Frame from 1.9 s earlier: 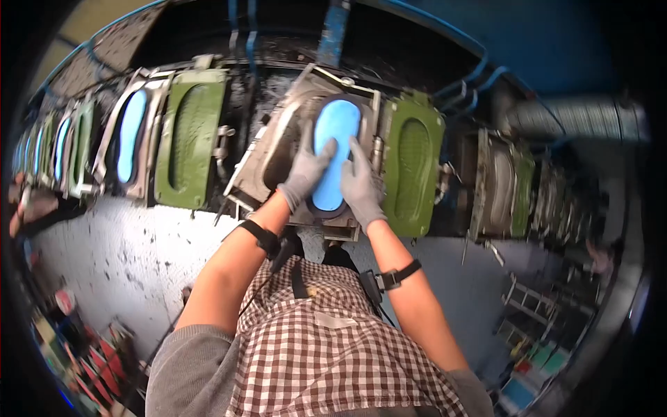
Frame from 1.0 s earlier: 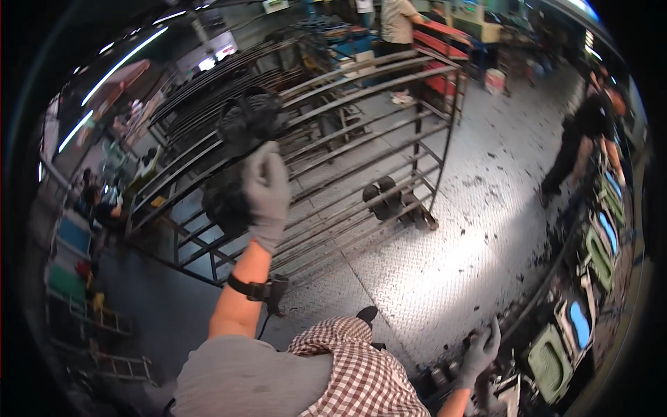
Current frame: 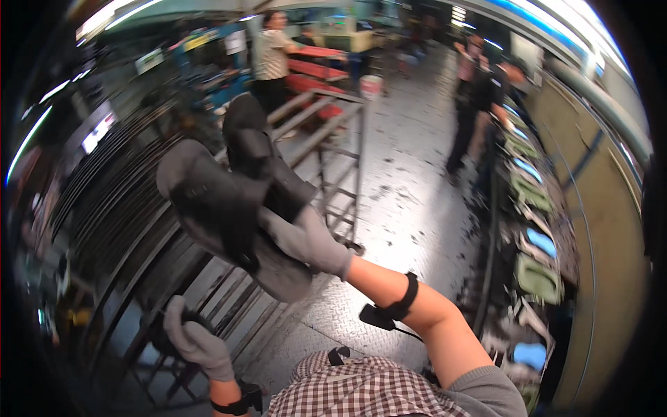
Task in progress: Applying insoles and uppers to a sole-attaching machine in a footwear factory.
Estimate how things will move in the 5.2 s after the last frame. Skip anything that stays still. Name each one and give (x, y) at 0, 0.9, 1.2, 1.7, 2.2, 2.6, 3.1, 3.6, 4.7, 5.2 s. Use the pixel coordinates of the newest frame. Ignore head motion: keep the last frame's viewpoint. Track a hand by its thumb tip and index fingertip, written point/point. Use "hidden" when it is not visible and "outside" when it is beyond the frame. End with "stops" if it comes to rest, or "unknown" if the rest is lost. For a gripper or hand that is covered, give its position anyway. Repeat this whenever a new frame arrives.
black sandal upper with blue insole: (227, 219) outside outside outside outside outside outside outside outside outside
black sandal upper with blue insole: (261, 154) outside hidden hidden hidden hidden hidden hidden hidden outside
left hand: (189, 322)/(174, 302) outside outside outside outside outside outside outside outside outside
right hand: (261, 214)/(256, 195) outside unknown

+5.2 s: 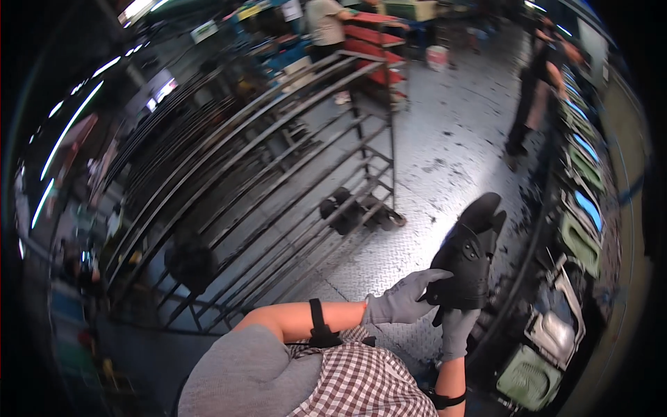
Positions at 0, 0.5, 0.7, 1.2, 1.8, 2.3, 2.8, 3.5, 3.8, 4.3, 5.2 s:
black sandal upper with blue insole: (462, 255) (158, 182) (135, 219) (138, 236) (242, 265) (380, 282) (470, 346) (555, 331) (573, 323) (581, 324) (569, 281)
black sandal upper with blue insole: (488, 240) (195, 143) (167, 201) (173, 209) (278, 252) (388, 284) outside outside stops
silver metal shoe last: (555, 329) (555, 329) (555, 329) (555, 329) (555, 329) (555, 329) (555, 329) (555, 329) (549, 309) (552, 301) (560, 281)
left hand: (435, 301)/(446, 271) (198, 210)/(165, 197) (151, 230)/(134, 222) (162, 214)/(133, 216) (168, 198)/(162, 183) (360, 299)/(370, 267) (457, 342)/(481, 325) (557, 304)/(558, 306) (560, 309)/(550, 315) (561, 299)/(553, 310) (563, 276)/(555, 285)
right hand: (450, 291)/(457, 280) (208, 190)/(218, 174) (162, 215)/(167, 186) (280, 222)/(277, 206) (410, 334)/(415, 329) (356, 318)/(399, 298) outside (535, 342)/(537, 345) (557, 338)/(558, 343) (568, 311)/(570, 312) (552, 277)/(554, 281)

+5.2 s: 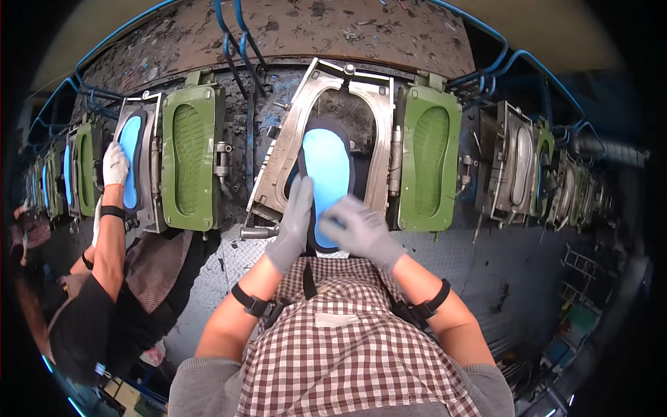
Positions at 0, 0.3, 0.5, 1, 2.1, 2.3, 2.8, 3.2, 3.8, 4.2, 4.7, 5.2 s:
black sandal upper with blue insole: (326, 182) (330, 186) (347, 166) (344, 145) (364, 153) (364, 153) (364, 153) (364, 153) (364, 153) (364, 153) (364, 153) hidden
black sandal upper with blue insole: (544, 167) (544, 167) (544, 167) (544, 167) (546, 193) (556, 199) (551, 140) (519, 152) (500, 186) (502, 162) (515, 161) hidden
silver metal shoe last: (326, 193) (329, 191) (345, 172) hidden hidden hidden hidden hidden hidden hidden hidden hidden
hinged metal mold frame: (504, 162) (504, 162) (504, 162) (504, 162) (488, 155) (492, 157) (490, 154) (490, 154) (490, 154) (490, 154) (490, 154) hidden
silver metal shoe last: (521, 165) (521, 165) (521, 165) (521, 165) (521, 165) (521, 165) (510, 173) (507, 202) (509, 193) (514, 171) hidden hidden
left hand: (307, 178)/(319, 171) (332, 162)/(329, 149) (352, 144)/(339, 117) (336, 151)/(320, 129) (474, 229)/(474, 225) (489, 224)/(486, 216) (512, 169)/(504, 163) (499, 193)/(488, 174) (515, 174)/(503, 166) (521, 150)/(504, 140) (518, 201)/(519, 184) (557, 244)/(555, 238)
right hand: (333, 217)/(330, 202) (349, 193)/(362, 169) (362, 178)/(378, 155) (442, 163)/(446, 147) (541, 212)/(539, 204) (556, 217)/(559, 209) (556, 164)/(561, 157) (513, 187)/(509, 180) (509, 192)/(509, 174) (521, 167)/(524, 148) (551, 216)/(550, 206) (548, 285)/(549, 282)

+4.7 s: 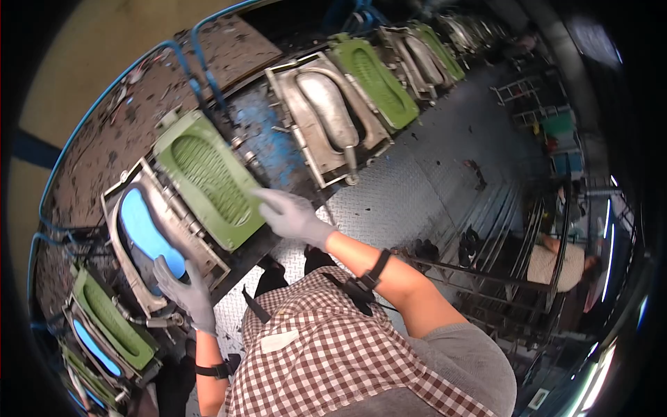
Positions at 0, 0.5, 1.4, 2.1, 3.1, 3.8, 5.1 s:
wheeled metal rack: (500, 261) (500, 261) (521, 228) (534, 237) (519, 210) (538, 220) (538, 220)
left hand: (188, 262)/(162, 255) (358, 195)/(353, 185) (488, 182)/(483, 179) (556, 216)/(558, 218) (499, 212)/(503, 207) (543, 349)/(543, 351) (546, 348)/(546, 344)
right hand: (262, 208)/(256, 192) (436, 218)/(437, 210) (563, 259)/(562, 260) (568, 265)/(568, 265) (488, 336)/(483, 336) (524, 369)/(524, 371) (543, 356)/(545, 356)

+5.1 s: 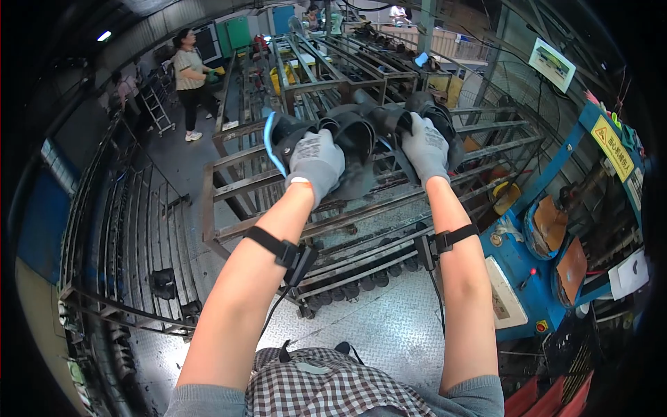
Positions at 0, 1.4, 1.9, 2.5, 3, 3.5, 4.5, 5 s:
bunch of black sandal uppers: (323, 146) (122, 402) (82, 372) (68, 289) (74, 226) (71, 202) (76, 185) (76, 182)
bunch of black sandal uppers: (417, 130) (130, 351) (81, 338) (89, 262) (98, 213) (85, 186) (84, 170) (79, 172)
left hand: (338, 148)/(330, 147) (125, 405)/(122, 406) (80, 376)/(80, 376) (69, 289)/(70, 292) (71, 233)/(73, 230) (70, 210)/(70, 208) (82, 182)/(79, 185) (74, 189)/(72, 191)
right hand: (407, 130)/(413, 117) (129, 345)/(130, 350) (82, 339)/(81, 335) (93, 265)/(92, 258) (101, 218)/(101, 211) (87, 186)/(88, 186) (86, 174)/(84, 171) (83, 170)/(82, 168)

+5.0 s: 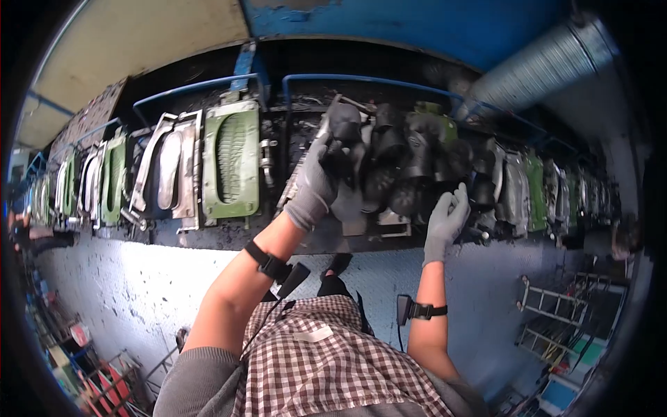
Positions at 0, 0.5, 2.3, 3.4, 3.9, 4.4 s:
black sandal upper with blue insole: (342, 156) (157, 156) (155, 155) (199, 148) stops
black sandal upper with blue insole: hidden hidden hidden (416, 166) (354, 157) (387, 135)
silver metal shoe last: hidden (371, 168) (371, 168) (368, 183) (357, 225) (359, 201)
left hand: (340, 156)/(338, 133) (184, 184)/(202, 177) (179, 174)/(175, 160) (373, 181)/(371, 176) (357, 208)/(357, 197) (365, 205)/(361, 191)
right hand: (446, 194)/(462, 183) (240, 177)/(243, 161) (200, 170)/(207, 153) (427, 193)/(443, 172) (352, 203)/(341, 195) (386, 164)/(379, 150)

